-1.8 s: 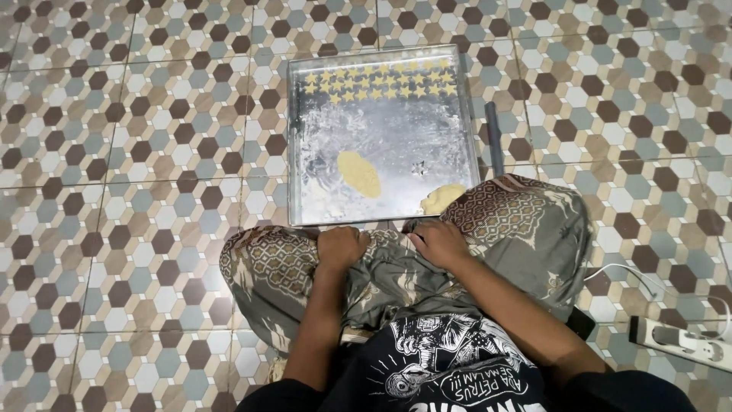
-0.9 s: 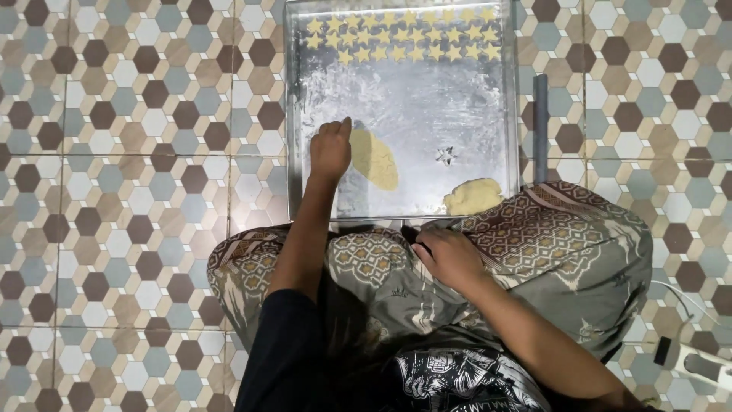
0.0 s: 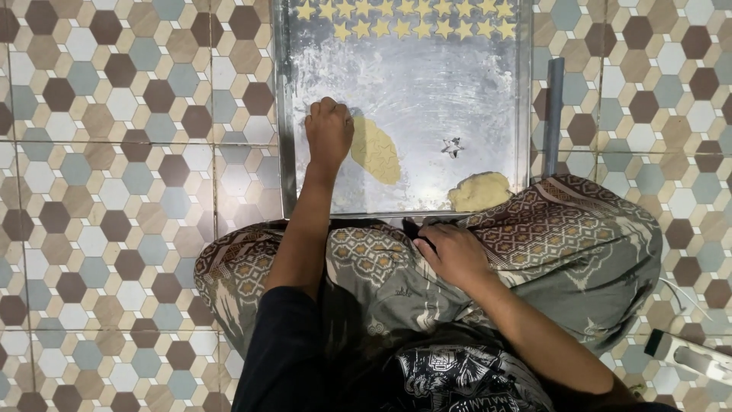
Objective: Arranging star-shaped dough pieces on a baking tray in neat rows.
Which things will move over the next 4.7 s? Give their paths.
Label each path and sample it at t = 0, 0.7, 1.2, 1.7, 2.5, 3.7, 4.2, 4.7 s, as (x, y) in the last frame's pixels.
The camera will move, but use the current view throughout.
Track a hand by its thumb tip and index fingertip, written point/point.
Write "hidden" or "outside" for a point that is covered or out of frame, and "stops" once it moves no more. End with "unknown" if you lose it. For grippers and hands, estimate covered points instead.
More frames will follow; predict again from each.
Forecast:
left hand: (346, 121)/(345, 121) (360, 122)/(359, 118) (358, 120)/(359, 120) (360, 122)/(361, 124) (361, 124)/(362, 125) (358, 126)/(363, 121) (359, 123)/(364, 120) (357, 118)/(362, 115)
right hand: (422, 240)/(420, 233) (422, 242)/(422, 235) (421, 241)/(422, 234) (404, 150)/(403, 143) (379, 125)/(379, 126) (371, 113)/(373, 116) (367, 134)/(374, 132) (369, 131)/(374, 131)

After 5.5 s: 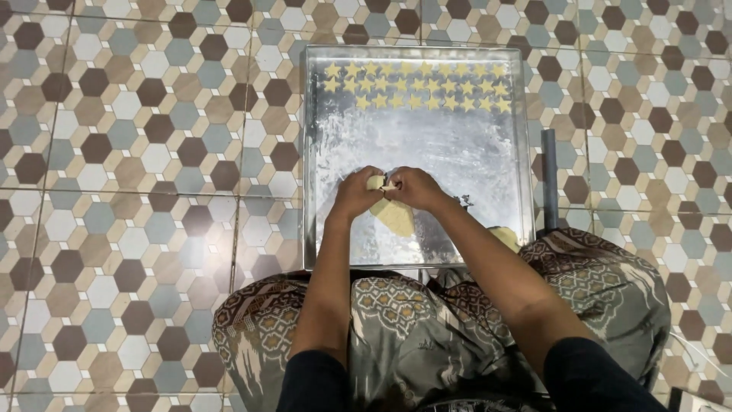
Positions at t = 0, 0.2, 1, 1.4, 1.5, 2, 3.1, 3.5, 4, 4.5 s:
flat oval sheet of yellow dough: (393, 212) (392, 210) (385, 201) (378, 195) stops
star-shaped dough piece: (389, 187) (390, 181) (463, 197) (462, 193) (462, 192) (462, 195) (442, 225) (439, 222) (438, 224) (426, 215)
left hand: (382, 195)/(382, 174) (381, 194)/(383, 175) (382, 178)/(382, 158) (446, 291)/(440, 283) (451, 292)/(444, 284) (449, 285)/(444, 279) (445, 228)/(438, 228) (445, 227)/(438, 231) (440, 228)/(434, 234) (432, 221)/(424, 226)
right hand: (388, 196)/(396, 193) (389, 191)/(399, 193) (455, 202)/(455, 203) (455, 196)/(454, 200) (455, 195)/(455, 201) (455, 198)/(455, 199) (445, 234)/(440, 234) (441, 232)/(436, 225) (444, 230)/(442, 219) (452, 225)/(448, 215)

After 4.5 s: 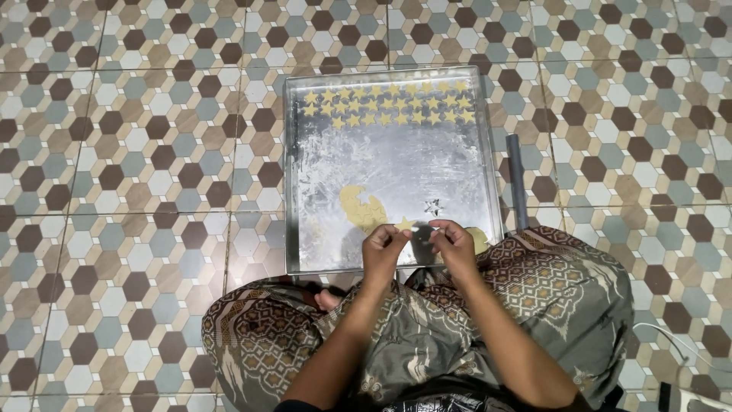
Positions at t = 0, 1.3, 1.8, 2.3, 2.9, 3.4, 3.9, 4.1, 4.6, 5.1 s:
star-shaped dough piece: (405, 225) (320, 122) (322, 121) (325, 118) stops
gray pipe rolling pin: (517, 183) (517, 183) (517, 183) (517, 183) (517, 183) (517, 183) (517, 183) (517, 183) (509, 175) (515, 156)
left hand: (409, 230)/(403, 236) (324, 134)/(314, 134) (325, 130)/(316, 126) (325, 129)/(317, 125) (323, 126)/(315, 126) (355, 196)/(357, 197) (375, 242)/(376, 243) (374, 241)/(373, 241) stops
right hand: (434, 234)/(430, 225) (416, 228)/(412, 224) (414, 235)/(411, 230) (415, 233)/(411, 228) (414, 233)/(408, 228) (411, 230)/(406, 235) (412, 234)/(413, 243) (443, 226)/(443, 225) (515, 205)/(523, 207) (515, 183)/(524, 190)

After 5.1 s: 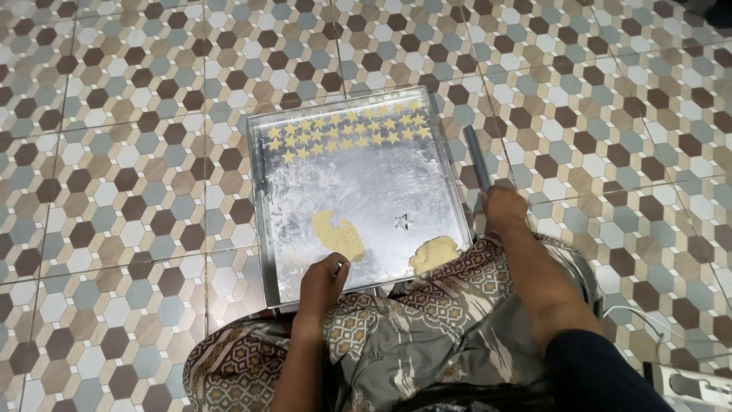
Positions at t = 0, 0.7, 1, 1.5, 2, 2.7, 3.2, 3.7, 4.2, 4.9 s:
left hand: (347, 268)/(346, 270) (347, 267)/(348, 269) (349, 268)/(349, 269) (350, 268)/(347, 269) (357, 277)/(358, 273) (374, 300)/(366, 295) (376, 296)/(368, 293) (374, 292)/(370, 292) (327, 260)/(332, 256) (315, 229)/(315, 222)
right hand: (485, 195)/(495, 200) (481, 198)/(495, 204) (474, 189)/(480, 197) outside (412, 277)/(400, 262) (393, 305)/(406, 311) (386, 303)/(392, 294) (388, 303)/(389, 301) (387, 302)/(387, 301) (387, 292)/(384, 291)

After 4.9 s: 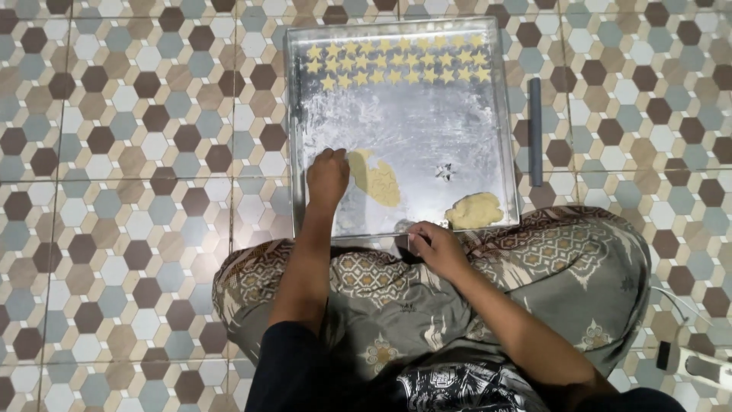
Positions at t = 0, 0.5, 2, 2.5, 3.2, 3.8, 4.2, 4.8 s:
right hand: (414, 236)/(409, 235) (415, 240)/(411, 238) (421, 243)/(417, 242) (415, 215)/(413, 209) (364, 160)/(363, 155) (367, 159)/(365, 155) stops

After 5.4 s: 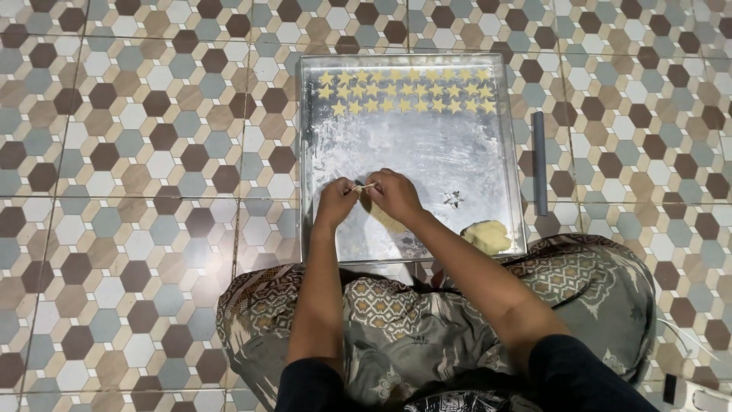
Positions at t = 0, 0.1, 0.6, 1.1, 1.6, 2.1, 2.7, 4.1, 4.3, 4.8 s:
left hand: (355, 193)/(356, 191) (354, 191)/(355, 190) (355, 184)/(354, 187) (359, 186)/(359, 187) (357, 186)/(358, 187) (352, 189)/(352, 188) (365, 194)/(364, 181) (376, 196)/(376, 193) stops
right hand: (371, 190)/(369, 186) (369, 192)/(367, 189) (372, 199)/(364, 196) (382, 189)/(376, 179) (379, 189)/(377, 187) (384, 186)/(382, 183) (383, 190)/(383, 189) (390, 195)/(389, 193) (392, 191)/(389, 190) (391, 185)/(389, 186)

